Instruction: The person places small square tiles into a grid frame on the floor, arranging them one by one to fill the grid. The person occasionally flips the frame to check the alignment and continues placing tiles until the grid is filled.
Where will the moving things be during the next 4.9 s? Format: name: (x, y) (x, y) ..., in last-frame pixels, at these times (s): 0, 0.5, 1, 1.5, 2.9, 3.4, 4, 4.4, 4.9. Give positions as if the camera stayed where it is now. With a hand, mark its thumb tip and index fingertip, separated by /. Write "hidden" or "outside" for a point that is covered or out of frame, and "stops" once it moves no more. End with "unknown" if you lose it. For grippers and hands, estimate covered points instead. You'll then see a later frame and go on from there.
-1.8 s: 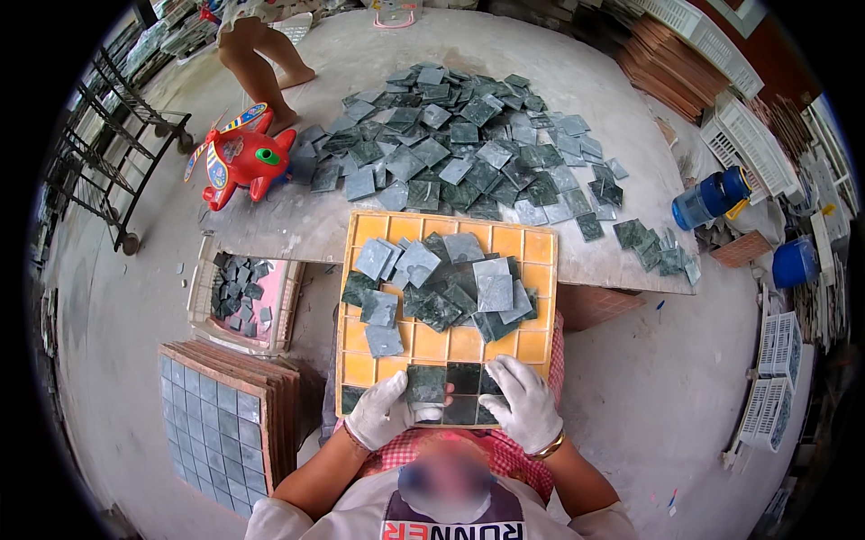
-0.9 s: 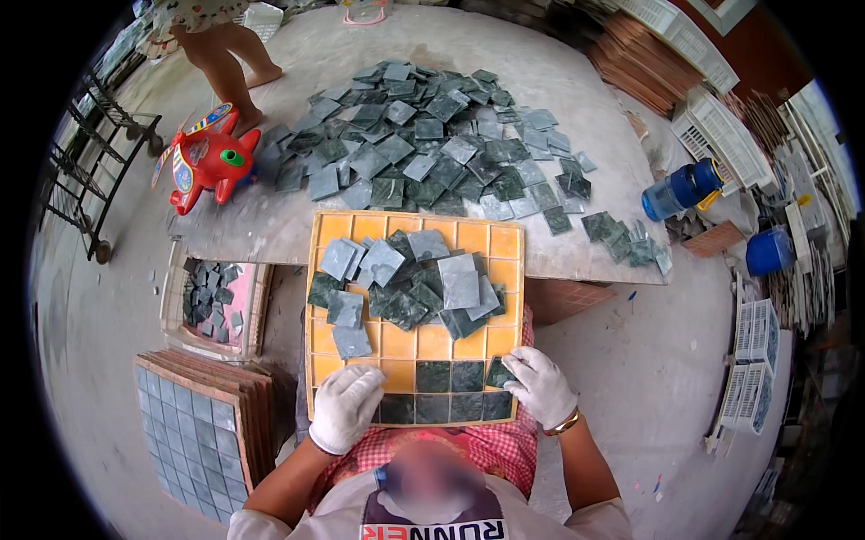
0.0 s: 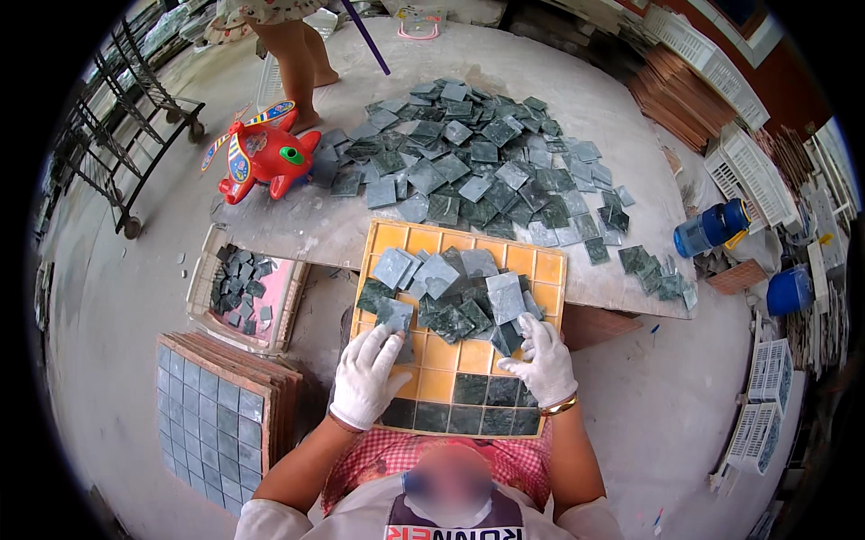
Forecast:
gray-backed green square tile: (397, 348) (390, 342) (385, 368) (385, 370) (402, 381) stops
dark green square tile: hidden (535, 341) (516, 350) (442, 380) hidden (436, 386) stops
gray-backed green square tile: (395, 315) (395, 315) (395, 315) (395, 315) (382, 304) (405, 312) (373, 371) stops
left hand: (403, 377)/(405, 340) (376, 347)/(376, 331) (372, 358)/(381, 348) (369, 376)/(377, 349) (370, 322)/(371, 282) (377, 318)/(384, 278) (347, 357)/(344, 334) (358, 375)/(355, 355) (379, 330)/(386, 285)
right hand: (500, 362)/(524, 315) (526, 341)/(524, 331) (508, 366)/(526, 331) (443, 396)/(450, 362) (396, 338)/(403, 298) (425, 306)/(419, 297) (386, 375)/(379, 356) (393, 357)/(392, 330) (450, 347)/(454, 322)

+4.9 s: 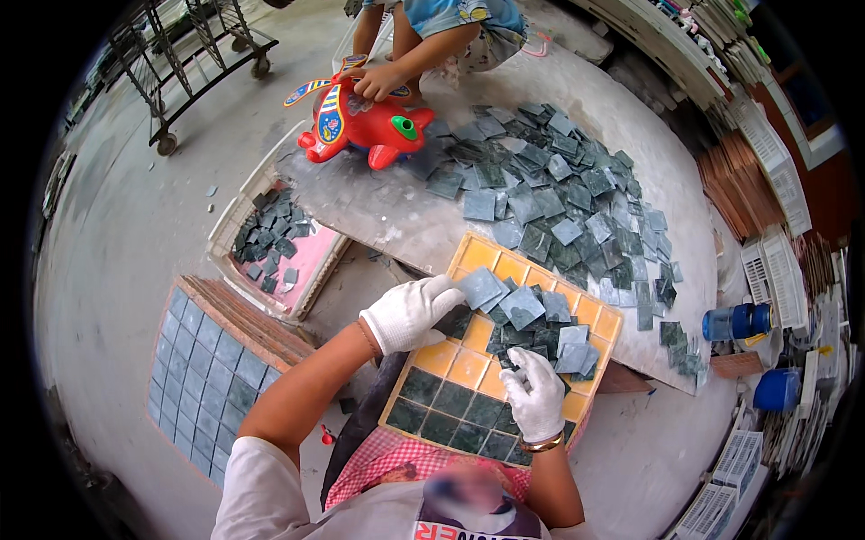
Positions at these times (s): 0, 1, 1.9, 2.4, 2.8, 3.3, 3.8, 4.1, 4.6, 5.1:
dark green square tile: (454, 320) (433, 355) (440, 350) stops
gray-backed green square tile: (478, 288) (478, 288) (469, 287) (452, 335) (463, 358) (461, 365) (465, 361) stops
green square stone tile: hidden hidden (530, 305) (526, 310) (503, 386) (499, 381) (508, 375) stops
dark green square tile: hidden hidden hidden hidden hidden hidden hidden (535, 344) (538, 351) (492, 380)
light blue-gray square tile: hidden hidden hidden (473, 294) (473, 294) (473, 294) (470, 289) (474, 276) (481, 255) (481, 255)
left hand: (434, 341)/(457, 300) (413, 370)/(429, 338) (460, 304)/(468, 264) (442, 339)/(449, 316) (450, 369)/(464, 334) (441, 378)/(463, 350) (480, 366)/(519, 337) (505, 308)/(528, 276) (521, 362)/(547, 331) (480, 397)/(499, 361)
right hand: (502, 375)/(512, 352) (496, 377)/(512, 350) (509, 313)/(526, 292) (512, 316)/(524, 313) (490, 396)/(491, 374) (483, 403)/(492, 377) (517, 369)/(521, 346) (538, 316)/(547, 298) (539, 378)/(562, 346) (538, 389)/(562, 354)

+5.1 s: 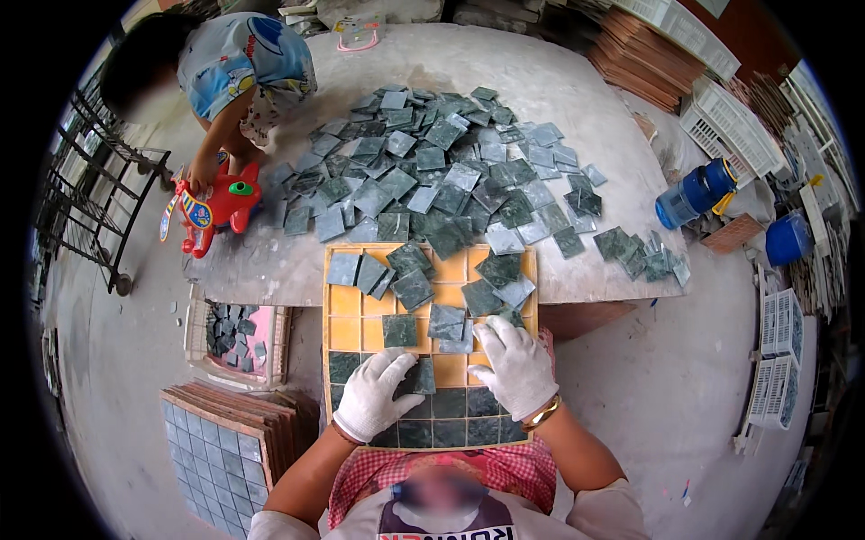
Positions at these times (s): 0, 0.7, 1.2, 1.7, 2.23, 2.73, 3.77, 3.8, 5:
dark green square tile: (418, 377) (446, 371) hidden hidden hidden (450, 373) (450, 373) (450, 373) hidden
dark green square tile: hidden (510, 348) (513, 352) (522, 365) (516, 368) (516, 368) (516, 368) (516, 368) hidden
mottled green square tile: (508, 320) (508, 320) (508, 320) (508, 320) (506, 324) (573, 294) (520, 334) (518, 334) hidden
gray-backed green square tile: (447, 321) (447, 321) (447, 321) (447, 321) (447, 321) (447, 285) (449, 332) stops
green square stone tile: hidden (484, 298) (484, 298) (484, 298) (484, 298) (483, 296) (479, 337) stops
left hand: (417, 397)/(413, 357) (438, 394)/(438, 356) (463, 395)/(464, 356) (477, 389)/(482, 353) (470, 381)/(475, 355) (474, 321)/(473, 279) (466, 357)/(478, 320) (466, 357)/(477, 320) (418, 341)/(417, 308)
right hand: (476, 367)/(480, 324) (488, 352)/(482, 343) (511, 371)/(513, 336) (521, 380)/(523, 346) (494, 347)/(527, 306) (568, 310)/(583, 274) (530, 328)/(526, 314) (529, 330)/(526, 316) (487, 344)/(490, 314)

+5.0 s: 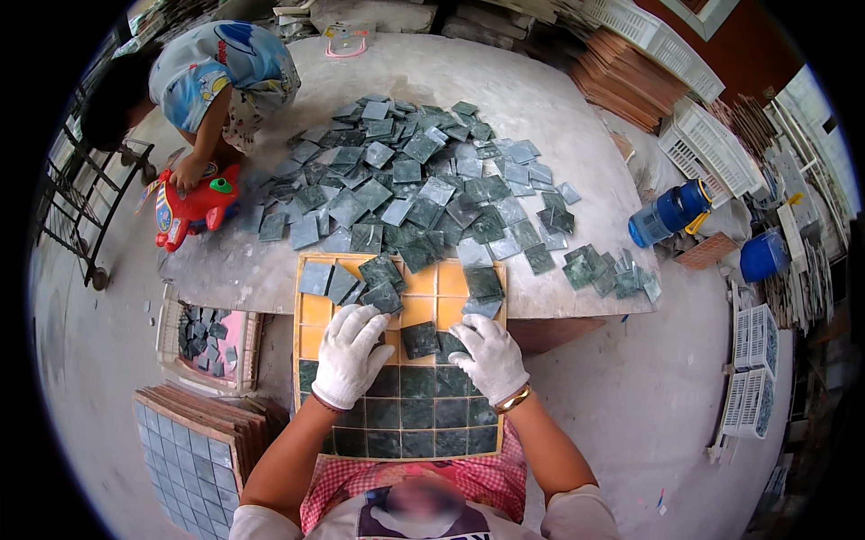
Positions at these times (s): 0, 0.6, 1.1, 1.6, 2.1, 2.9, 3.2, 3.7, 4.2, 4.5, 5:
veined dark green square tile: (381, 298) (381, 298) (381, 298) (381, 298) (399, 298) (339, 309) (345, 316) (312, 339) (308, 345) stops
gray-green square tile: (341, 283) (341, 283) (341, 283) (341, 283) (340, 293) (339, 308) (330, 325) (278, 361) (283, 352) (287, 342) (324, 309)
light blue-gray square tile: (316, 278) (316, 278) (316, 278) (316, 278) (327, 267) (327, 285) (327, 293) (327, 293) (327, 293) hidden hidden
dark green square tile: (380, 271) (380, 271) (380, 271) (380, 271) (380, 271) (380, 271) (380, 271) (380, 271) (379, 277) (346, 275) (332, 261)
left hand: (386, 351)/(386, 319) (371, 361)/(365, 325) (364, 361)/(356, 324) (388, 369)/(385, 331) (354, 306)/(364, 270) (358, 335)/(341, 279) (346, 349)/(326, 297) (256, 352)/(285, 341) (274, 358)/(293, 339) (276, 346)/(298, 324) (332, 330)/(319, 283)
right hand: (455, 356)/(458, 327) (432, 359)/(429, 323) (423, 392)/(424, 336) (409, 331)/(413, 292) (426, 293)/(421, 281) (365, 328)/(370, 289) (379, 317)/(364, 297) (338, 334)/(330, 313) (345, 307)/(352, 265) (363, 275)/(366, 254) (352, 251)/(347, 239)

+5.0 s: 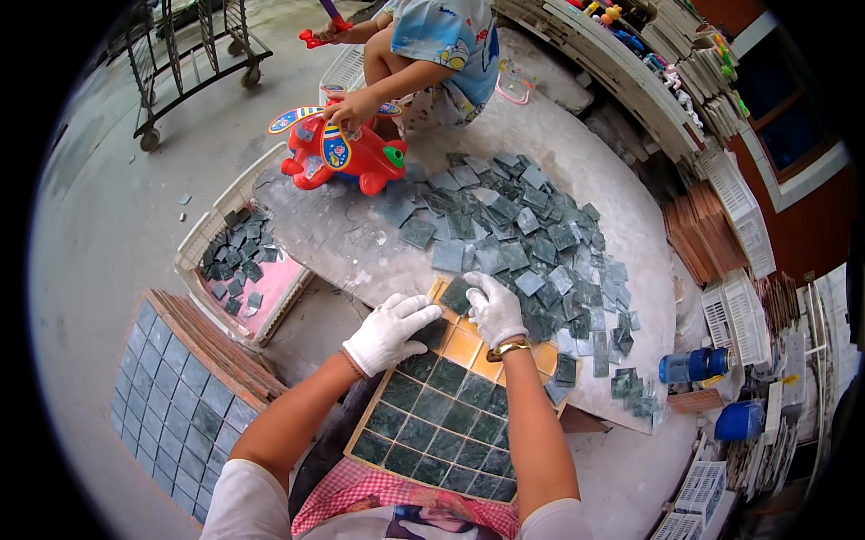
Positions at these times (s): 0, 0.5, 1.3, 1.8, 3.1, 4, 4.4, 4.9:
dark green square tile: hidden (476, 282) (470, 305) (473, 322) stops
dark green square tile: hidden hidden hidden (510, 341) (463, 350) stops
dark green square tile: hidden hidden hidden hidden (533, 323) (483, 355) stops
left hand: (420, 350)/(436, 307) (420, 347)/(431, 320) (439, 359)/(435, 310) (457, 335)/(470, 305) (458, 374)/(459, 330) (447, 430)/(463, 390) (466, 423)/(483, 394) (469, 378)/(486, 347)
right hand: (469, 290)/(465, 277) (472, 302)/(476, 275) (465, 321)/(481, 288) (493, 353)/(515, 315) (539, 334)/(552, 314) (483, 362)/(491, 336) (549, 335)/(554, 322) (545, 334)/(552, 321)

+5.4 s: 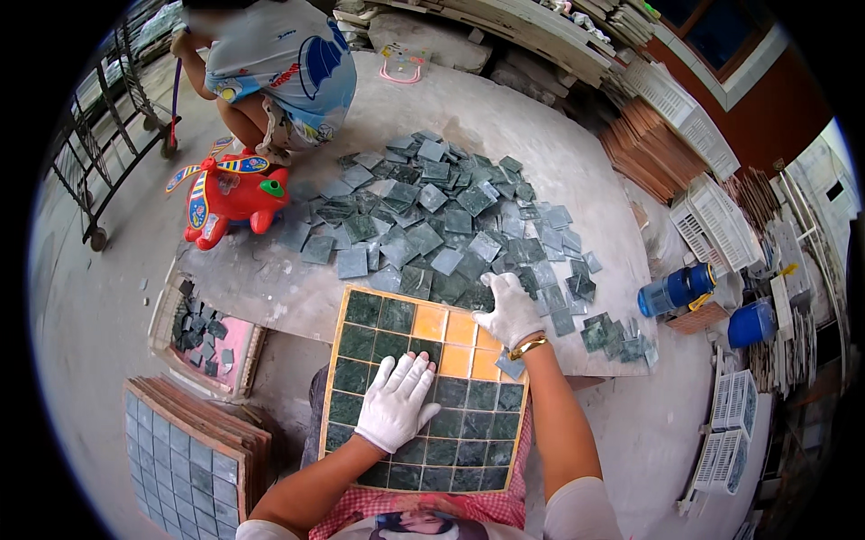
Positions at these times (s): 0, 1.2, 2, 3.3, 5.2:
dark green square tile: (477, 297) (439, 317) hidden (422, 318) (422, 318)
dark green square tile: hidden hidden (511, 336) (457, 353) (458, 352)
light blue-gray square tile: (510, 364) (510, 364) (510, 364) (510, 364) (518, 346)
left hand: (435, 408)/(428, 369) (437, 405)/(432, 369) (441, 352)/(439, 307) (426, 393)/(431, 361) (459, 370)/(453, 336)
right hand: (476, 315)/(487, 277) (444, 314)/(443, 300) (505, 343)/(527, 322) (506, 356)/(521, 333) (502, 360)/(514, 343)

